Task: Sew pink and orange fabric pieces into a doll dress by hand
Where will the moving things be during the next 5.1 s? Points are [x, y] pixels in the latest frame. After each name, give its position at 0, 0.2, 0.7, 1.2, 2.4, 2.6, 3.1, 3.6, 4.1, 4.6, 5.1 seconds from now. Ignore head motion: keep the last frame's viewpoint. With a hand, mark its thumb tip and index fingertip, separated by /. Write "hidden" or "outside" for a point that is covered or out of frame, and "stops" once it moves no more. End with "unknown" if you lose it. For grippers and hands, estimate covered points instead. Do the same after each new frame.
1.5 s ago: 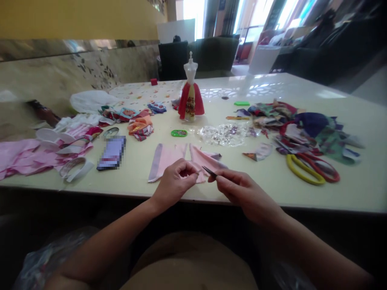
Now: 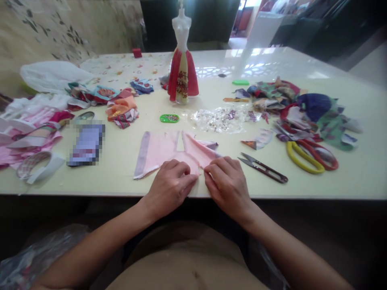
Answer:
left hand: [196, 179]/[198, 178] [195, 180]/[196, 180] [195, 180]/[196, 181] [196, 181]/[198, 181] [194, 182]/[197, 178] [197, 185]/[201, 174] [194, 187]/[198, 179] [164, 146]/[159, 127] [152, 136]/[157, 129] [178, 126]/[182, 122] [198, 122]/[195, 127]
right hand: [207, 172]/[205, 176] [205, 172]/[204, 177] [199, 172]/[202, 179] [199, 172]/[200, 177] [204, 176]/[195, 166] [208, 174]/[198, 166] [202, 176]/[193, 171] [182, 150]/[180, 130] [207, 130]/[204, 131] [216, 130]/[212, 135] [206, 110]/[202, 110]

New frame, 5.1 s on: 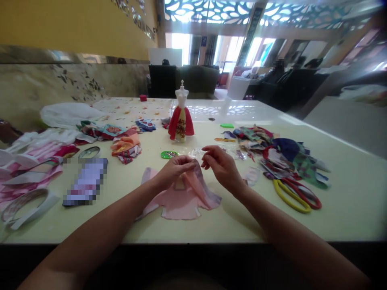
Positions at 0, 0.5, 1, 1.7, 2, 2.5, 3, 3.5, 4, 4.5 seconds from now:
left hand: [198, 165]/[195, 168] [201, 169]/[197, 176] [199, 169]/[196, 175] [198, 171]/[195, 174] [197, 171]/[194, 175] [196, 171]/[194, 176] [194, 172]/[194, 176] [194, 169]/[194, 173] [187, 165]/[185, 167] [178, 156]/[175, 157]
right hand: [204, 156]/[200, 155] [198, 167]/[199, 170] [200, 169]/[201, 172] [201, 170]/[201, 174] [201, 172]/[201, 177] [200, 172]/[200, 177] [200, 172]/[199, 177] [201, 170]/[201, 173] [210, 167]/[209, 169] [216, 169]/[214, 170]

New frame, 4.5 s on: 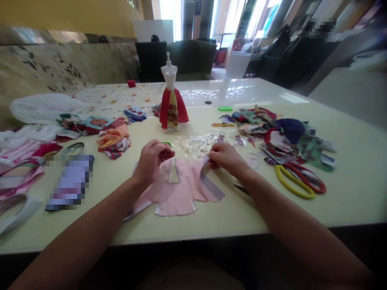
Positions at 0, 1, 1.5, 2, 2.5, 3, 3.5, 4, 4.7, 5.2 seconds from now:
pink and orange fabric dress piece: [177, 188] [180, 192] [182, 190] [180, 178] [178, 182] [176, 182] stops
left hand: [168, 148]/[164, 150] [187, 175]/[191, 176] [187, 175]/[193, 175] [192, 199]/[196, 200] [186, 196]/[191, 197] stops
right hand: [212, 158]/[210, 160] [225, 182]/[215, 180] [232, 189]/[223, 192] [206, 210]/[197, 209] [203, 206]/[194, 205] [194, 201]/[193, 204] [195, 201]/[192, 203] [195, 201]/[192, 201] [195, 201]/[192, 204] [195, 201]/[192, 205]

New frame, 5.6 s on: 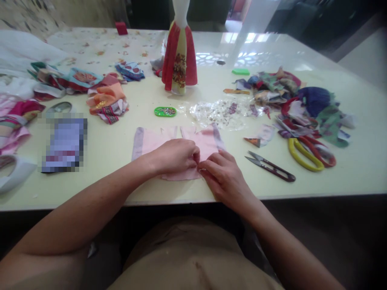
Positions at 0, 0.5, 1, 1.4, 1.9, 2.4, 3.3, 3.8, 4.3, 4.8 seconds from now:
pink and orange fabric dress piece: [180, 151] [180, 150] [183, 149] [185, 146] [183, 146] [179, 152] [178, 148] [179, 147] [179, 147] [184, 160]
left hand: [194, 163]/[196, 165] [194, 163]/[196, 165] [196, 163]/[196, 163] [202, 168]/[203, 169] [201, 171]/[202, 174] [198, 164]/[199, 168] [196, 169]/[196, 172] [194, 169]/[196, 172] [191, 166]/[192, 170] [180, 141]/[180, 146]
right hand: [203, 169]/[198, 171] [204, 171]/[199, 174] [212, 185]/[200, 181] [222, 179]/[215, 177] [223, 176]/[216, 177] [204, 175]/[201, 176] [198, 171]/[200, 178] [198, 171]/[200, 178] [200, 172]/[203, 179] [208, 178]/[211, 191]

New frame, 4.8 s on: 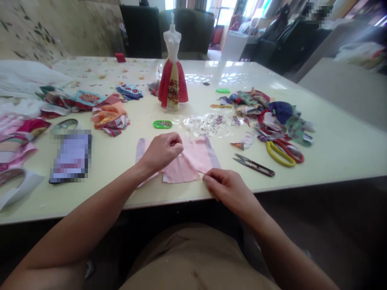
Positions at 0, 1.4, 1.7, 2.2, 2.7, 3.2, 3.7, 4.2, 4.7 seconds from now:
left hand: [179, 146]/[179, 151] [231, 193]/[255, 209] [264, 214]/[284, 234] [305, 269]/[312, 273] [207, 171]/[205, 171] [179, 136]/[180, 134] [181, 136]/[181, 136] [179, 135]/[182, 136] [185, 138]/[188, 136]
right hand: [204, 176]/[207, 187] [236, 211]/[229, 215] [250, 227]/[243, 228] outside unknown

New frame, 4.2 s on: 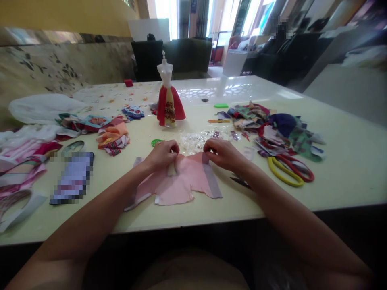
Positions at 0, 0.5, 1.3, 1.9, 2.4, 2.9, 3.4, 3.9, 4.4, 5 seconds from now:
left hand: [174, 154]/[177, 154] [177, 158]/[181, 157] [189, 190]/[190, 189] [190, 198]/[189, 197] [189, 200]/[191, 198] [189, 199]/[192, 199] [190, 201]/[193, 199] [178, 176]/[179, 175] [180, 174]/[177, 179] [176, 175]/[176, 175]
right hand: [209, 153]/[206, 155] [212, 155]/[210, 156] [219, 178]/[214, 180] [216, 180]/[213, 183] [216, 179]/[213, 183] [217, 180]/[214, 184] [217, 179]/[215, 184] [216, 181]/[213, 186] [215, 181]/[213, 187] [213, 185]/[212, 190]

